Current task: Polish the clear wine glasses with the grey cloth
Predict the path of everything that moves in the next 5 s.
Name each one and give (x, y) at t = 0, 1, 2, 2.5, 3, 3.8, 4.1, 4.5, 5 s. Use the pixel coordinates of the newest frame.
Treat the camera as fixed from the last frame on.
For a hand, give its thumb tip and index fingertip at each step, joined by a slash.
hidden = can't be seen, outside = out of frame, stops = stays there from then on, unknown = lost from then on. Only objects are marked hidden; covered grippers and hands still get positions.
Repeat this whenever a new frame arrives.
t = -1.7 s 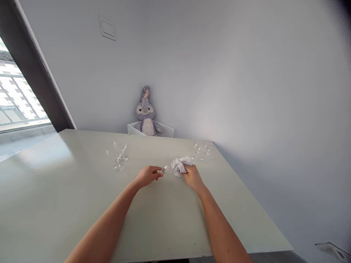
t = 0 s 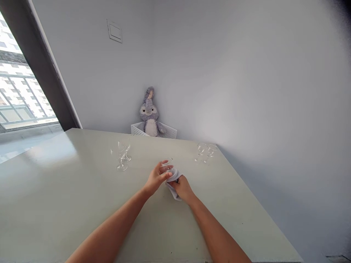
grey cloth: (173, 183) (171, 193) (159, 208) (159, 208) (159, 208) (159, 208) (159, 208) (159, 201) (176, 180)
clear wine glass: (169, 170) (167, 169) (168, 168) (201, 159) stops
clear wine glass: (122, 158) (122, 158) (122, 158) (122, 158) (122, 158) (122, 158) (122, 158) (130, 155) (159, 166)
left hand: (171, 173)/(168, 161) (165, 176)/(167, 159) (171, 174)/(165, 158) (170, 174)/(167, 163) (160, 166)/(158, 162) (115, 162)/(115, 161) (111, 160)/(118, 158) (123, 156)/(127, 157) (161, 165)/(158, 163)
right hand: (169, 180)/(168, 181) (174, 186)/(171, 183) (173, 176)/(175, 173) (197, 167)/(197, 167) (204, 167)/(204, 165) (188, 170)/(187, 172) (178, 173)/(180, 183) (168, 185)/(173, 191) (181, 172)/(180, 165)

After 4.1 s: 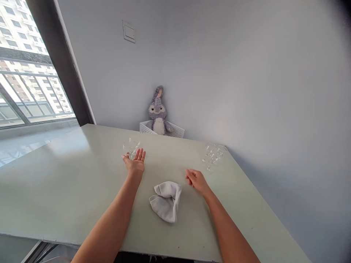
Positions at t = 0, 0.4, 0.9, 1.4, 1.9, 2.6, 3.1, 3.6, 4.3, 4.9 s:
grey cloth: (167, 201) (168, 197) (185, 178) (177, 177) (179, 175) (179, 178) (179, 178) (180, 177) (184, 179) (182, 164)
clear wine glass: (130, 153) (140, 151) (168, 163) (175, 166) (177, 167) (177, 168) (177, 168) (177, 168) (180, 170) (178, 167)
left hand: (123, 155)/(129, 153) (134, 151)/(138, 153) (170, 163)/(167, 160) (178, 171)/(179, 160) (176, 168)/(180, 161) (177, 171)/(180, 162) (179, 172)/(180, 162) (179, 171)/(180, 162) (174, 171)/(178, 166) (170, 168)/(170, 172)
right hand: (187, 172)/(188, 181) (176, 183)/(180, 189) (190, 171)/(189, 163) (182, 173)/(179, 170) (179, 175)/(177, 173) (186, 170)/(183, 172) (184, 171)/(181, 172) (184, 171)/(183, 173) (187, 173)/(185, 172) (180, 176)/(176, 167)

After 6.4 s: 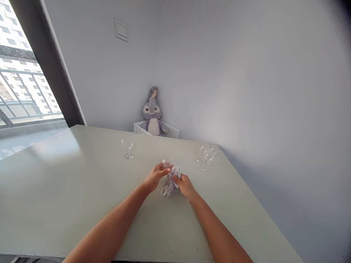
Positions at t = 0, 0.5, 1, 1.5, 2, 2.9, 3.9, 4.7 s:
grey cloth: (172, 183) (166, 172) (157, 196) (157, 196) (157, 196) (157, 196) (192, 179) (169, 181)
clear wine glass: (167, 167) (156, 161) (154, 155) (200, 167) (222, 164) (213, 162) stops
clear wine glass: (128, 148) (128, 148) (128, 148) (128, 148) (128, 148) (128, 148) (159, 156) (168, 166)
right hand: (173, 175)/(170, 178) (172, 180)/(169, 168) (172, 181)/(170, 185) (195, 166)/(195, 165) (216, 165)/(216, 166) (178, 174)/(174, 174) (204, 164)/(206, 160) (174, 176)/(170, 170)

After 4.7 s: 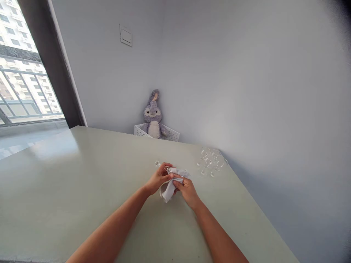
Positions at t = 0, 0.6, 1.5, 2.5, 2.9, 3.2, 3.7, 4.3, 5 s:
grey cloth: (171, 185) (172, 185) (172, 184) (171, 185) (176, 184) (177, 183) (178, 165) (178, 175) (168, 188)
clear wine glass: (169, 170) (170, 172) (170, 172) (171, 172) (176, 174) (176, 174) (174, 167) (180, 167) (168, 170)
left hand: (172, 175)/(173, 167) (171, 173)/(175, 165) (172, 177)/(176, 165) (171, 173)/(173, 163) (170, 175)/(173, 167) (167, 176)/(171, 171) (161, 172)/(162, 172) (172, 174)/(173, 164) (171, 172)/(171, 165)
right hand: (175, 180)/(171, 174) (175, 183)/(172, 173) (181, 176)/(174, 176) (177, 178)/(172, 179) (180, 176)/(178, 178) (179, 182)/(177, 181) (173, 185)/(171, 175) (191, 171)/(181, 168) (173, 180)/(171, 183)

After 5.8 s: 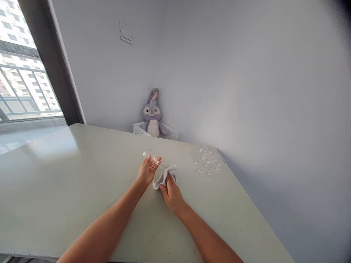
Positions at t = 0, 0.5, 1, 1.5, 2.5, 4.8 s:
grey cloth: (165, 178) (162, 199) (162, 199) (162, 199) (165, 191) (162, 146)
clear wine glass: (153, 159) (173, 169) (206, 166) (212, 170) stops
left hand: (151, 156)/(151, 157) (175, 177)/(170, 159) (177, 181)/(179, 176) (175, 180)/(178, 179) (161, 173)/(161, 169) unknown
right hand: (162, 186)/(164, 171) (173, 177)/(173, 172) (200, 169)/(201, 168) (207, 174)/(208, 173) (187, 192)/(184, 189) (153, 152)/(155, 148)

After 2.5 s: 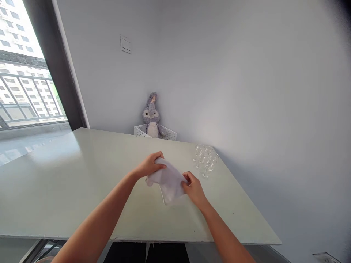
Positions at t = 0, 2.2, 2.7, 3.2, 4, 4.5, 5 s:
grey cloth: (167, 181) (162, 145) (91, 188) (174, 188) (179, 203) stops
clear wine glass: (199, 160) (199, 160) (199, 160) (199, 160) (199, 160) (201, 159) (188, 157)
clear wine glass: (207, 167) (207, 167) (207, 167) (207, 167) (201, 165) (159, 160) (149, 157)
right hand: (186, 183)/(183, 180) (155, 152)/(156, 148) (90, 213)/(84, 201) (180, 211)/(172, 200) (197, 170)/(196, 171) (196, 170)/(198, 167) (183, 159)/(183, 160)

